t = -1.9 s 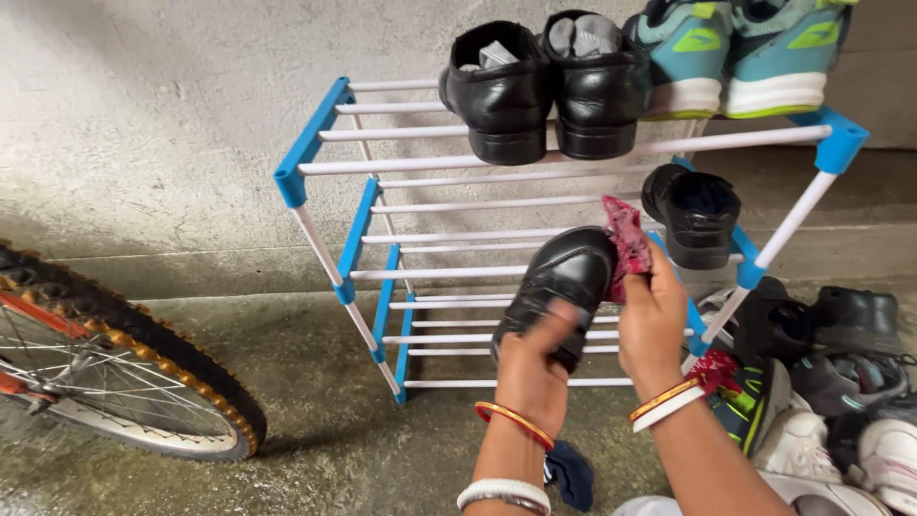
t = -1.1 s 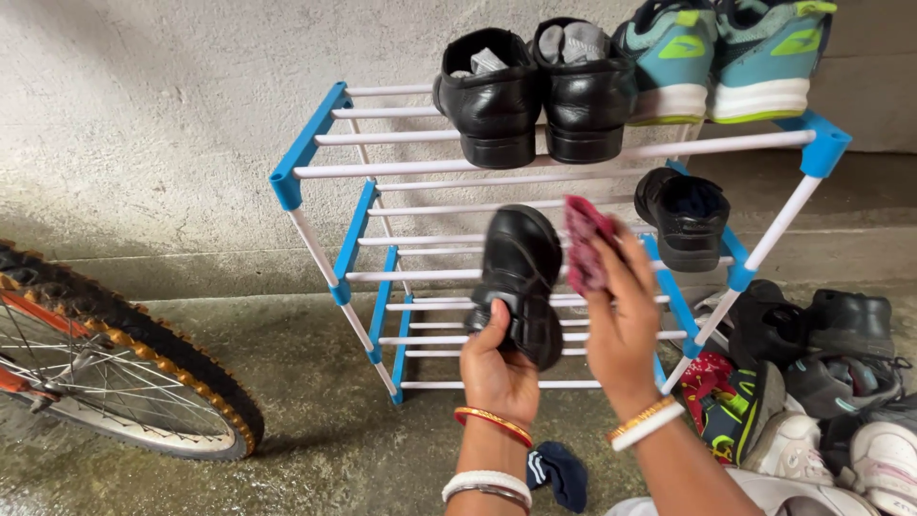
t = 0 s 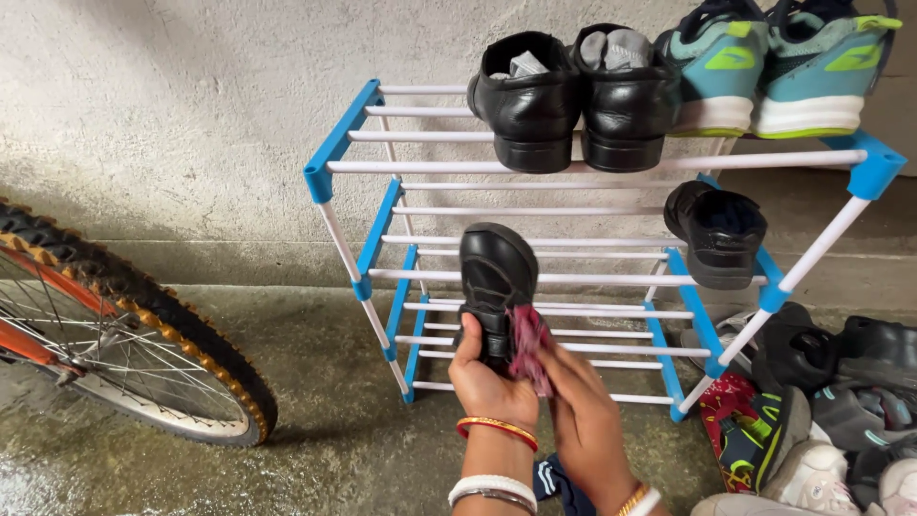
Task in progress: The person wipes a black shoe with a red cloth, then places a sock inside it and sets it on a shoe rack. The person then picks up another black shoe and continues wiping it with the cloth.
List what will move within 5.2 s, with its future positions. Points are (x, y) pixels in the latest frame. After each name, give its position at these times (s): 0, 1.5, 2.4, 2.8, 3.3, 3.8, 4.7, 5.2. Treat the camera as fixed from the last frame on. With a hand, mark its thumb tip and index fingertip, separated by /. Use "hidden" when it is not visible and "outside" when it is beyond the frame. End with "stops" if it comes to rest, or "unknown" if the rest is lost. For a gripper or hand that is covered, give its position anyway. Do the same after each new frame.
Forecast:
small black strap shoe: (497, 291) (498, 287) (532, 294) (512, 294) (527, 303) (526, 297) (526, 289) (625, 324)
red cloth: (529, 345) (546, 350) (592, 317) (575, 362) (563, 346) (540, 320) (574, 352) (557, 338)
left hand: (464, 315)/(492, 296) (464, 309)/(488, 290) (526, 316)/(528, 303) (491, 311)/(508, 293) (479, 309)/(532, 283) (487, 302)/(538, 285) (499, 310)/(509, 292) (553, 307)/(586, 315)
right hand: (559, 389)/(546, 348) (563, 380)/(554, 348) (589, 353)/(585, 325) (587, 385)/(575, 357) (581, 389)/(576, 352) (569, 364)/(549, 326) (593, 373)/(582, 346) (634, 366)/(595, 333)

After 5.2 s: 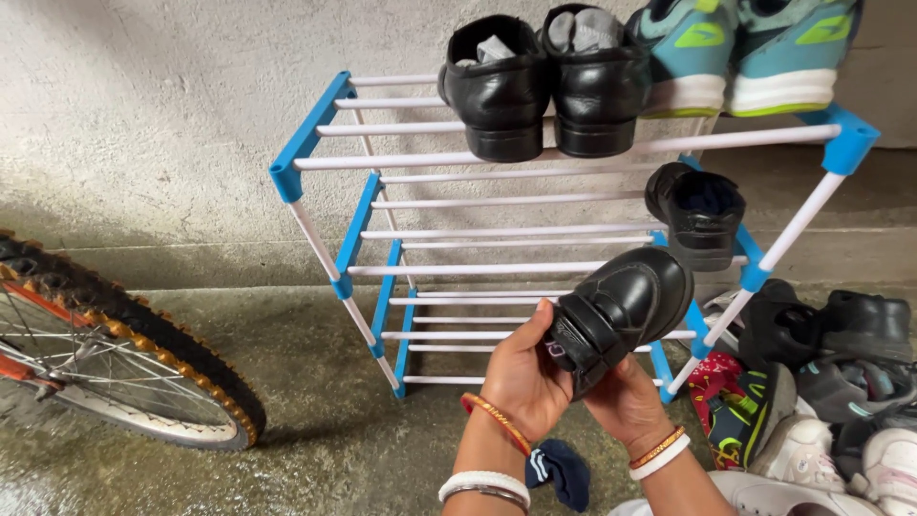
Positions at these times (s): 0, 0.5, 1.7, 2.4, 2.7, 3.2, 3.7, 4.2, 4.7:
small black strap shoe: (613, 315) (593, 301) (536, 276) (498, 278) (499, 283) (497, 288) (508, 285) (495, 281) (521, 264)
red cloth: (546, 331) (530, 320) (568, 276) (530, 295) (505, 344) (486, 331) (508, 315) (549, 295) (580, 277)
left hand: (538, 300)/(571, 308) (580, 317)/(568, 335) (559, 315)/(568, 339) (491, 310)/(536, 297) (439, 295)/(515, 282) (418, 325)/(487, 314) (397, 324)/(478, 320) (415, 314)/(490, 316) (449, 290)/(527, 312)
right hand: (624, 357)/(585, 324) (613, 340)/(577, 319) (597, 319)/(579, 275) (562, 340)/(536, 298) (561, 378)/(525, 346) (530, 372)/(502, 340) (533, 365)/(522, 322) (578, 338)/(562, 294) (594, 327)/(589, 284)

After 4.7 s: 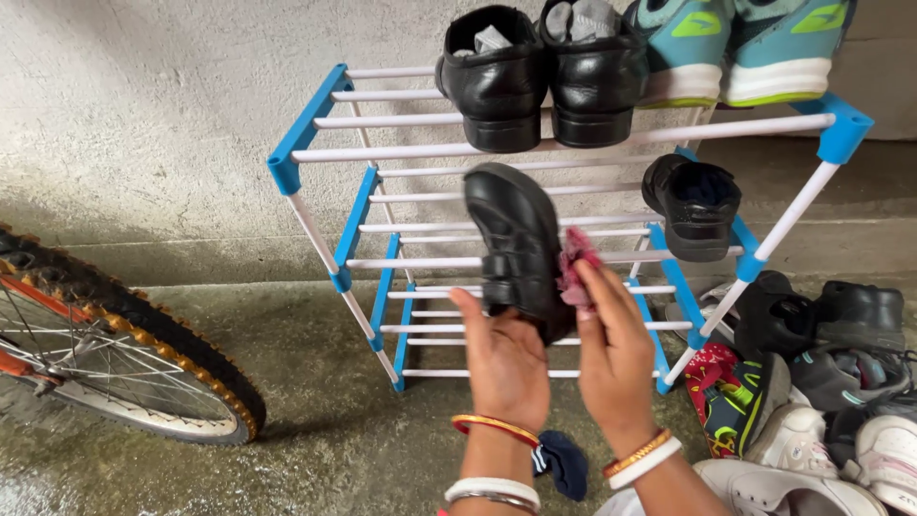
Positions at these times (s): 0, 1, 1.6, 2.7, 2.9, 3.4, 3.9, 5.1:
small black strap shoe: (517, 254) (536, 263) (534, 268) (566, 293) (560, 296) (585, 301) (602, 317) (568, 308)
red cloth: (576, 267) (520, 324) (548, 274) (632, 255) (603, 281) (549, 298) (628, 261) (650, 287)
left hand: (446, 279)/(524, 301) (477, 288)/(511, 282) (508, 291)/(538, 285) (607, 354)/(578, 354) (593, 353)/(569, 355) (610, 374)/(585, 377) (631, 387)/(609, 377) (595, 366)/(561, 364)
right hand: (589, 316)/(585, 273) (563, 373)/(526, 341) (573, 331)/(555, 288) (653, 290)/(639, 244) (624, 329)/(610, 286) (611, 312)/(564, 293) (675, 274)/(628, 256) (695, 304)/(652, 278)

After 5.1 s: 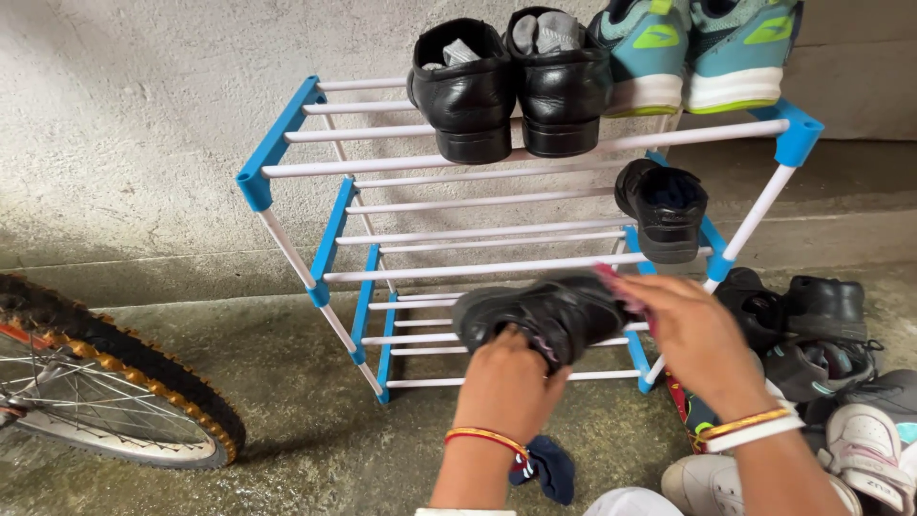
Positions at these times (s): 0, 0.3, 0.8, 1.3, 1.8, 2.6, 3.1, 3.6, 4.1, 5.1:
small black strap shoe: (542, 314) (532, 316) (547, 303) (536, 284) (532, 281) (490, 278) (479, 280) (477, 296) (494, 315) (492, 304)
red cloth: (620, 291) (563, 275) (615, 278) (583, 320) (546, 320) (557, 308) (481, 333) (503, 300) (475, 348) (535, 325)
left hand: (569, 371)/(536, 371) (571, 370)/(537, 367) (573, 373)/(557, 356) (561, 373)/(547, 341) (558, 361)/(552, 328) (464, 301)/(493, 278) (430, 302)/(479, 282) (470, 309)/(496, 297) (441, 320)/(474, 311) (438, 316)/(461, 287)
right hand: (664, 306)/(621, 282) (608, 296)/(577, 261) (649, 306)/(624, 263) (617, 346)/(589, 309) (587, 355)/(553, 325) (594, 328)/(570, 292) (535, 368)/(499, 332) (537, 326)/(509, 298) (520, 377)/(492, 351) (533, 352)/(537, 313)

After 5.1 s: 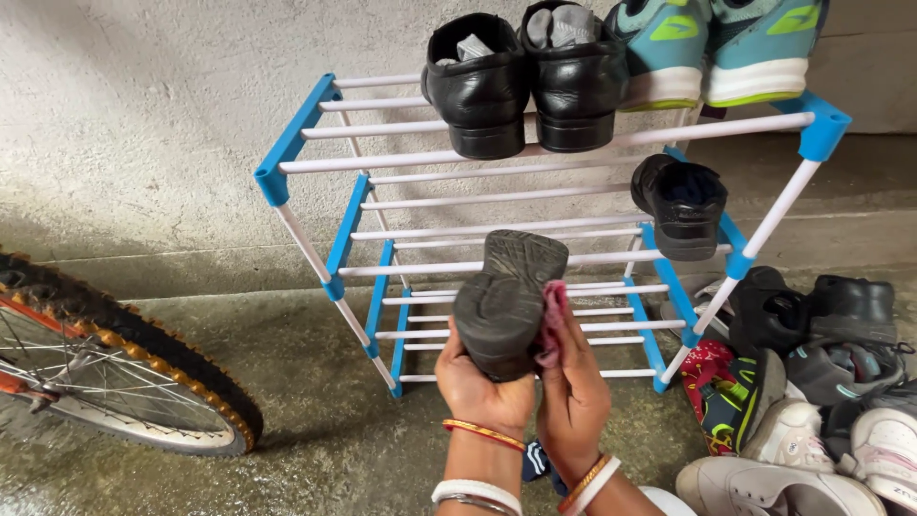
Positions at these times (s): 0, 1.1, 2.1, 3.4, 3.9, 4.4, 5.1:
small black strap shoe: (507, 301) (542, 340) (579, 287) (574, 379) (556, 351) (541, 339) (514, 312)
red cloth: (552, 322) (570, 317) (595, 280) (624, 334) (656, 323) (603, 325) (598, 345)
left hand: (453, 312)/(477, 284) (535, 316)/(526, 363) (586, 365)/(589, 366) (549, 450)/(541, 449) (546, 413)/(547, 404) (552, 410)/(541, 392) (524, 391)/(515, 381)
right hand: (549, 350)/(554, 310) (615, 326)/(574, 324) (642, 298)/(607, 270) (662, 359)/(625, 326) (685, 349)/(655, 308) (642, 364)/(611, 326) (636, 367)/(591, 344)

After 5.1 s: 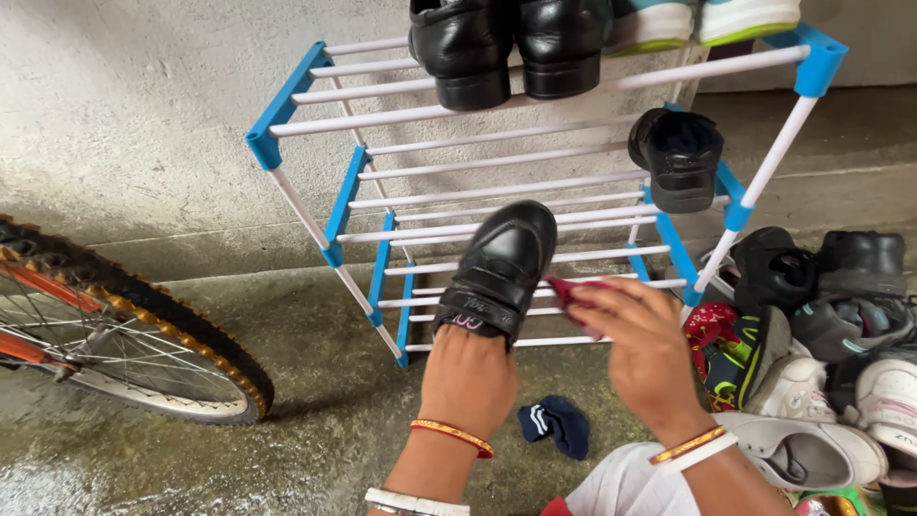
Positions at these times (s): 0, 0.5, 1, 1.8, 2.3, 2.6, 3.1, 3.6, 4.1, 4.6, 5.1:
small black strap shoe: (497, 275) (520, 283) (488, 281) (456, 288) (460, 303) (450, 298) (424, 310) (493, 333) (496, 296) (510, 329) (512, 339)
red cloth: (576, 301) (554, 241) (518, 249) (476, 311) (498, 311) (461, 353) (453, 330) (502, 299) (531, 343) (577, 293) (577, 316)
left hand: (509, 351)/(500, 343) (542, 353)/(532, 344) (491, 298)/(520, 316) (457, 284)/(496, 332) (420, 280)/(452, 272) (381, 278)/(464, 279) (329, 291)/(431, 269) (462, 289)/(476, 327) (508, 332)/(496, 359) (537, 382)/(502, 384) (531, 402)/(495, 393)
right hand: (613, 320)/(569, 300) (580, 285)/(554, 241) (533, 297)/(531, 245) (506, 361)/(480, 314) (528, 353)/(502, 318) (498, 390)/(471, 367) (481, 371)/(456, 336) (524, 343)/(512, 301) (573, 364)/(533, 335) (610, 329)/(578, 292) (610, 333)/(573, 305)

